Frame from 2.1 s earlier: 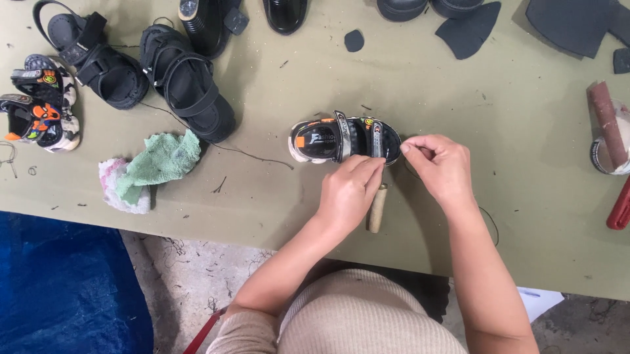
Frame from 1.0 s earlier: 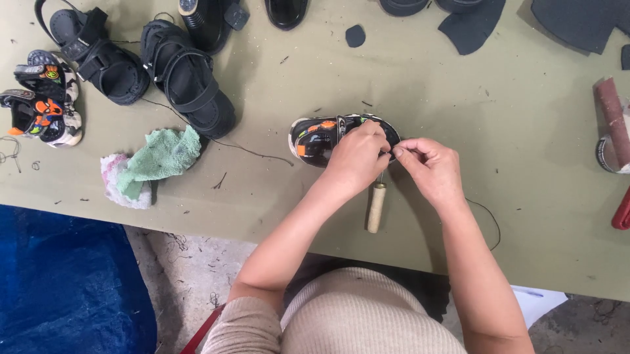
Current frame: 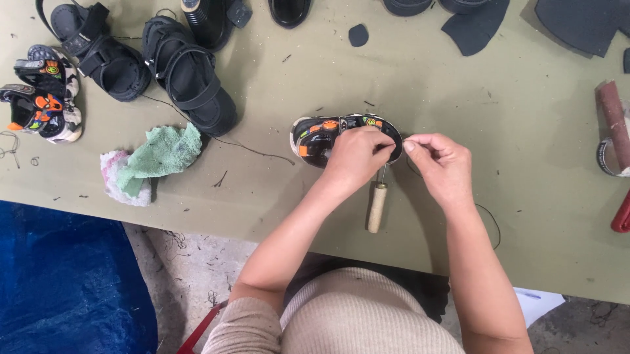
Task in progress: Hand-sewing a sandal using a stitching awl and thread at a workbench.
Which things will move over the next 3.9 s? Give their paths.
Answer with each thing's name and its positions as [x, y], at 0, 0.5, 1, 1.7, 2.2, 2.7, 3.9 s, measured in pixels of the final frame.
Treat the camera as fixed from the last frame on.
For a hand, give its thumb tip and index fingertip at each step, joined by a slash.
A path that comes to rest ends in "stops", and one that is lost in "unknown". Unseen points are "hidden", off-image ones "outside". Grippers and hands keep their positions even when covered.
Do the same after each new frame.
black sewing thread: [484, 208] [483, 208] [487, 212] [482, 207] [474, 203] [473, 202] [486, 209]
left hand: [388, 149]/[394, 145] [386, 144]/[399, 136] [391, 154]/[400, 150] [380, 150]/[383, 150] [372, 149]/[371, 151] [381, 152]/[379, 152] [380, 154]/[377, 152]
right hand: [407, 144]/[407, 141] [415, 144]/[413, 142] [407, 152]/[406, 149] [409, 155]/[410, 150] [397, 155]/[397, 150] [395, 166]/[396, 162] [393, 152]/[388, 147]

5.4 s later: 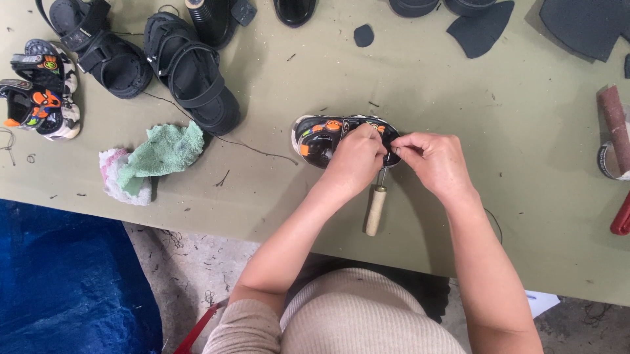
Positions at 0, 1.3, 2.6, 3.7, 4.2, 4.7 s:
black sewing thread: [490, 213] [498, 224] [500, 230] [425, 185] [423, 184] [482, 208]
left hand: [382, 157]/[382, 157] [382, 155]/[383, 155] [379, 154]/[389, 144] [388, 147]/[396, 144] [391, 151]/[402, 148] [393, 161]/[404, 158]
right hand: [399, 152]/[394, 145] [402, 167]/[397, 164] [410, 157]/[406, 152] [421, 154]/[418, 152] [416, 156]/[414, 153] [403, 153]/[406, 148]

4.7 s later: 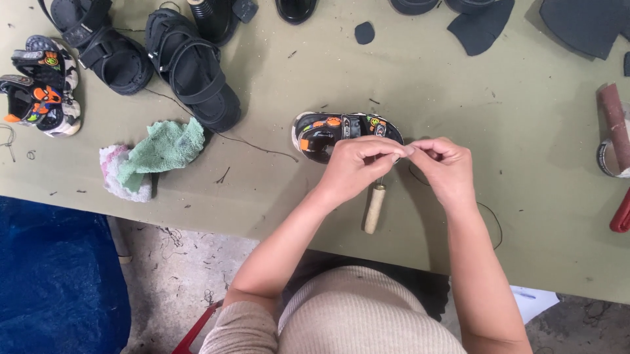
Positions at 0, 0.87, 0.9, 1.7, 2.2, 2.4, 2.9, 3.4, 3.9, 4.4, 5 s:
black sewing thread: [483, 205] [427, 191] [426, 191] [483, 205] [481, 204] [478, 203] [474, 199] [476, 201] [481, 204] [484, 206] [492, 212]
left hand: [394, 157]/[405, 154] [380, 157]/[390, 147] [379, 157]/[390, 148] [385, 152]/[392, 148] [391, 156]/[400, 153] [384, 154]/[390, 149] [386, 145]/[381, 145] [388, 151]/[382, 151] [385, 150]/[383, 150] [382, 153]/[384, 150] [384, 155]/[383, 154]
right hand: [404, 150]/[407, 145] [402, 179]/[399, 175] [401, 175]/[399, 171] [404, 152]/[406, 147] [405, 155]/[405, 149] [406, 157]/[406, 151] [400, 156]/[400, 152] [400, 169]/[398, 163] [399, 159]/[395, 153] [397, 148]/[392, 143] [400, 155]/[398, 154]

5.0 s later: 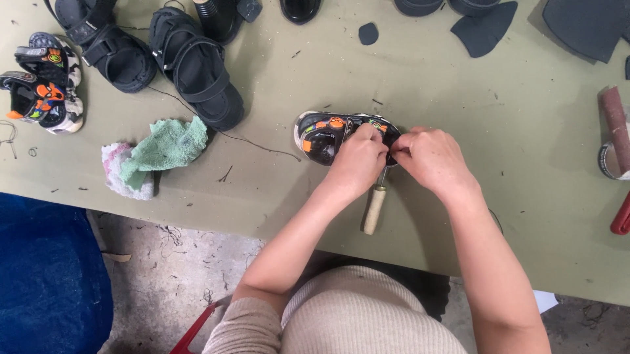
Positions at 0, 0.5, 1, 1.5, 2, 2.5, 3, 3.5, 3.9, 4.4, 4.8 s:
wooden-handled stitching awl: [375, 203] [375, 203] [375, 203] [371, 210] [373, 211] [379, 209] [380, 209] [388, 191] [389, 189] [391, 191] [393, 195]
black sewing thread: [493, 213] [490, 209] [476, 201] [470, 199] [472, 199] [472, 199] [474, 200] [480, 203] [480, 203] [478, 205] [475, 211]
left hand: [386, 156]/[385, 155] [385, 156]/[386, 156] [388, 162]/[389, 162] [388, 165]/[388, 166] [388, 170]/[385, 170] [386, 178]/[385, 173] [380, 175]/[390, 170] [390, 156]/[391, 152] stops
right hand: [401, 155]/[400, 154] [406, 171]/[402, 166] [399, 183]/[400, 182] [374, 206]/[387, 201] [369, 209]/[388, 205] [375, 212]/[391, 213] [375, 211]/[391, 213] [381, 196]/[397, 197] [376, 199]/[400, 177] [382, 200]/[394, 178] [388, 200]/[397, 178]

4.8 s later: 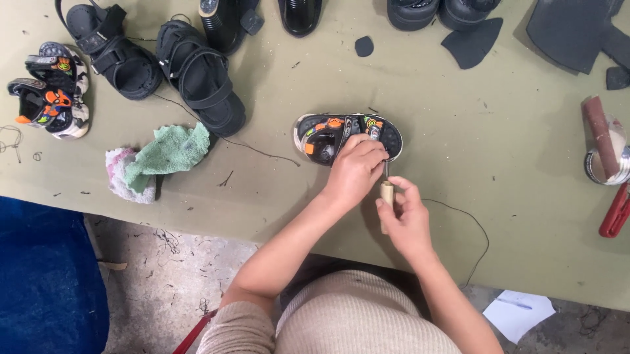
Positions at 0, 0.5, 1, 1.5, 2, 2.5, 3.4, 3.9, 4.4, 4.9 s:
black and orange child's sandal: [348, 139] [348, 140] [349, 141] [352, 142] [324, 116] [320, 110] [321, 110] [325, 107] [360, 114] [361, 128]
wooden-handled stitching awl: [387, 198] [388, 202] [387, 205] [389, 207] [372, 241] [396, 209] [430, 144] [429, 140] [423, 119] [424, 128]
black sewing thread: [466, 212] [465, 216] [465, 216] [466, 218] [462, 231] [455, 226] [419, 193] [419, 196] [422, 180] [425, 163]
left hand: [382, 160]/[386, 159] [380, 165]/[384, 163] [379, 169]/[384, 161] [379, 174]/[384, 153] [353, 135]/[360, 115] [349, 139]/[358, 107] [342, 114]/[352, 106] [343, 115]/[357, 118] [372, 107]/[408, 91] [368, 141]/[379, 127]
right hand: [382, 203]/[391, 182] [383, 206]/[392, 185] [384, 211]/[392, 189] [386, 214]/[394, 192] [367, 254]/[372, 231] [392, 219]/[400, 194] [430, 155]/[436, 127] [430, 148]/[432, 122] [403, 129]/[410, 115] [403, 141]/[414, 119]

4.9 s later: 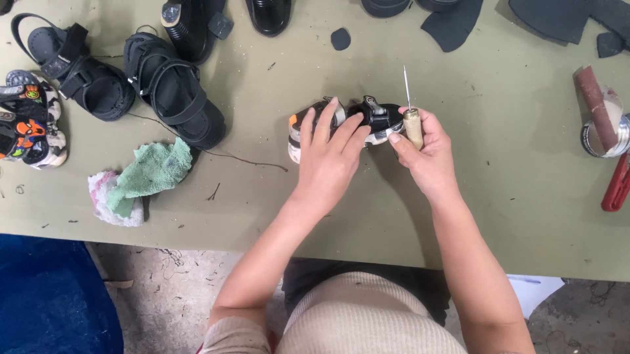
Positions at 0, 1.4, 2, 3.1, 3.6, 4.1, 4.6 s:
black and orange child's sandal: [346, 128] [337, 131] [336, 131] [330, 122] stops
wooden-handled stitching awl: [412, 121] [453, 143] [456, 135] stops
black sewing thread: [406, 163] [406, 163] [396, 132] [416, 119] [423, 151] [433, 200] [355, 140]
left hand: [355, 141]/[365, 127] [359, 137]/[372, 121] [359, 137]/[373, 121] [343, 129]/[357, 104] [352, 144]/[366, 132] [359, 149]/[365, 133] [356, 150]/[362, 138]
right hand: [392, 136]/[401, 112] [445, 150]/[455, 137] [396, 152]/[400, 139] [395, 146]/[396, 142] [394, 145]/[393, 147] [368, 146]/[367, 143] [366, 146]/[365, 140]

